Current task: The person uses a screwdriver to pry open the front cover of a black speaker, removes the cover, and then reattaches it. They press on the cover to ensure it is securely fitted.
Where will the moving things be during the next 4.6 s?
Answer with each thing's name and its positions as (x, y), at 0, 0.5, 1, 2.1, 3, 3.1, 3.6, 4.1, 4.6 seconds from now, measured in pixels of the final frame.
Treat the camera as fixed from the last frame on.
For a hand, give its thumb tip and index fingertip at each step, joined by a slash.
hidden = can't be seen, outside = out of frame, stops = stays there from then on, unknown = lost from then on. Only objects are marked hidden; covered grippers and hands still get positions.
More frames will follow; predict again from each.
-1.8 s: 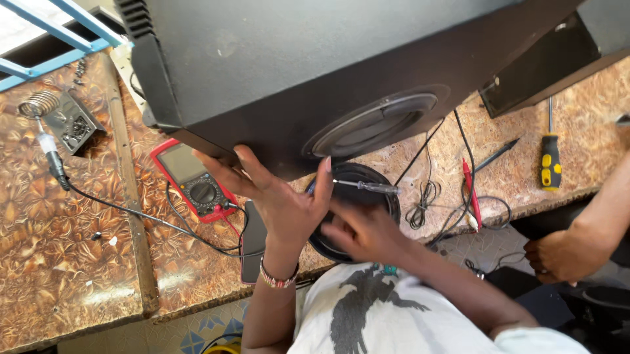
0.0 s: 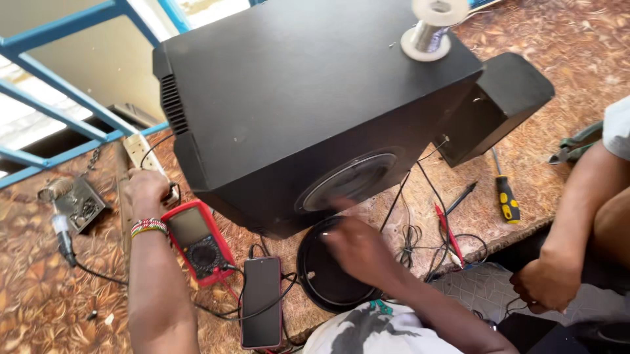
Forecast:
large black speaker box: (315, 123) (315, 123) (315, 123) (300, 128) (281, 145) (279, 147) (304, 154) stops
round black speaker cover: (341, 265) (341, 265) (341, 265) (341, 265) (341, 265) (341, 265) (337, 264) (333, 259) (316, 255)
white spool of solder wire: (431, 28) (431, 28) (431, 28) (455, 86) (420, 238) (401, 235) (379, 223) stops
clear tester screwdriver: (352, 240) (352, 240) (352, 240) (352, 240) (352, 240) (352, 240) (346, 239) (374, 221) hidden
left hand: (160, 185)/(136, 179) (142, 166)/(147, 170) (179, 162)/(161, 148) (271, 158)/(254, 137) unknown
right hand: (373, 236)/(377, 231) (420, 221)/(408, 213) (439, 221)/(424, 211) (457, 88)/(444, 40) (424, 233)/(421, 219) (410, 235)/(413, 216) (356, 247)/(355, 237) (378, 229)/(383, 224) (363, 248)/(363, 212)

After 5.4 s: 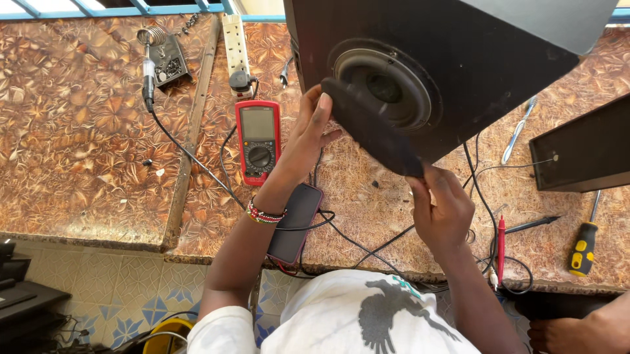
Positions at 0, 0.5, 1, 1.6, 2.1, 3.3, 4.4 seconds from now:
large black speaker box: (428, 54) (428, 54) (428, 54) (428, 54) (428, 54) outside outside
round black speaker cover: (372, 128) (377, 108) (385, 97) (383, 104) (386, 90) (385, 93) (378, 80)
left hand: (325, 102)/(331, 83) (345, 105)/(333, 86) (368, 118)/(321, 76) (443, 135)/(354, 41) (439, 115)/(352, 35) (434, 120)/(355, 38) (414, 119)/(336, 35)
right hand: (415, 179)/(415, 160) (425, 144)/(435, 124) (436, 138)/(456, 132) (430, 144)/(446, 133) outside outside outside

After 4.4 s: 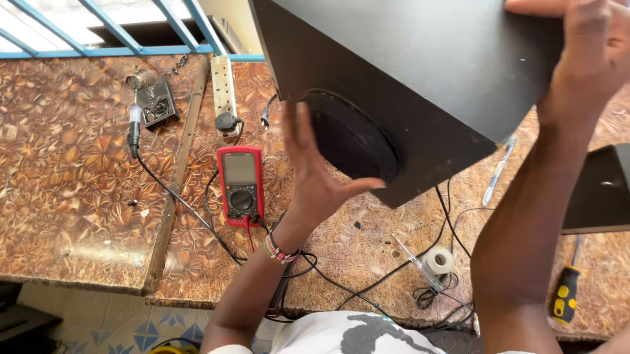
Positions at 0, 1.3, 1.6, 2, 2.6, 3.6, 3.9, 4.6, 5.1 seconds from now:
large black speaker box: (404, 74) (402, 73) (400, 76) (397, 74) (398, 67) (400, 71) (400, 72) (391, 70) (394, 66)
round black speaker cover: (349, 138) (352, 139) (355, 148) (354, 153) (355, 159) (356, 163) (359, 159) (359, 163) (359, 156)
left hand: (380, 184)/(299, 108) (385, 129)/(319, 89) (348, 136)/(323, 98) (319, 120)/(320, 99) (337, 131)/(347, 104) (336, 131)/(353, 107) (344, 128)/(354, 112) (336, 126)/(351, 117) (342, 127)/(348, 108)

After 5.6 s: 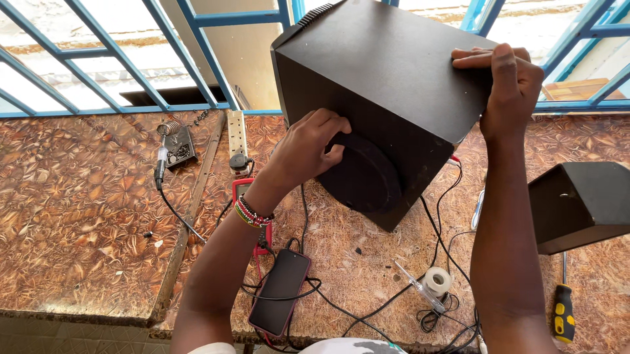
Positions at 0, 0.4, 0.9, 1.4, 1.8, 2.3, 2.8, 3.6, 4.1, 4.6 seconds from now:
large black speaker box: (379, 103) (379, 106) (382, 106) (378, 108) (376, 110) (376, 109) (381, 108) (383, 124) (377, 121) (377, 120)
round black speaker cover: (356, 169) (356, 171) (358, 170) (359, 173) (356, 184) (323, 206) (362, 237) (315, 203) (314, 205) (319, 204)
left hand: (336, 146)/(347, 132) (336, 147)/(345, 134) (340, 148)/(338, 128) (333, 146)/(338, 130) (337, 174)/(344, 161) (289, 188)/(290, 165) (306, 203)/(328, 214) (294, 201)/(291, 183) (303, 183)/(310, 166) (306, 180)/(312, 167)
right hand: (503, 42)/(458, 62) (500, 43)/(455, 63) (502, 43)/(458, 60) (502, 45)/(458, 59) (505, 45)/(458, 62) (503, 47)/(458, 63) (497, 49)/(455, 64) (492, 60)/(505, 84) (495, 51)/(458, 67) (495, 51)/(457, 66)

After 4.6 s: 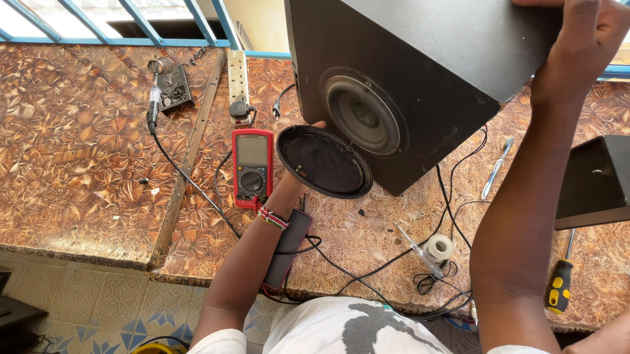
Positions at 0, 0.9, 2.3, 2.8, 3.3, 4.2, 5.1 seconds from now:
large black speaker box: (406, 69) (407, 65) (407, 63) (410, 58) (414, 57) (405, 62) (469, 38)
round black speaker cover: (325, 162) (332, 158) (359, 120) (361, 116) (360, 117) (361, 113) (322, 97)
left hand: (313, 135)/(320, 121) (315, 131)/(325, 123) (326, 122)/(324, 122) (328, 122)/(327, 128) (328, 122)/(325, 127) (333, 120)/(326, 125) (336, 120)/(323, 131)
right hand: outside/(520, 0) outside outside outside outside outside/(565, 11) (413, 47)/(436, 9)

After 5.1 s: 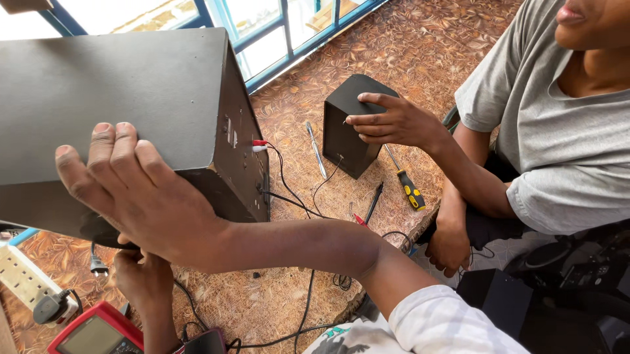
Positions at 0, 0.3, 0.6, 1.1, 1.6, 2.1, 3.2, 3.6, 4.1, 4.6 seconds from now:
large black speaker box: (138, 138) (134, 136) (133, 137) (137, 135) (97, 151) (105, 161) (102, 180) (95, 175) (82, 182) (75, 180)
round black speaker cover: (110, 236) (111, 235) (108, 236) (105, 233) (102, 230) (88, 234) (101, 254) (94, 260) (86, 260) (78, 253)
left hand: (146, 240)/(145, 258) (147, 249)/(145, 265) (137, 255)/(145, 256) (47, 238)/(71, 233) (96, 234)/outside (83, 234)/outside (115, 239)/outside (107, 255)/outside (109, 255)/outside (93, 247)/outside
right hand: (97, 178)/(69, 149) (92, 176)/(72, 148) (91, 174)/(72, 147) (94, 176)/(76, 149) (116, 235)/(63, 156) (120, 237)/(59, 155) (122, 243)/(38, 172) (113, 249)/(52, 178) (78, 266)/(62, 176) (68, 261)/(60, 174)

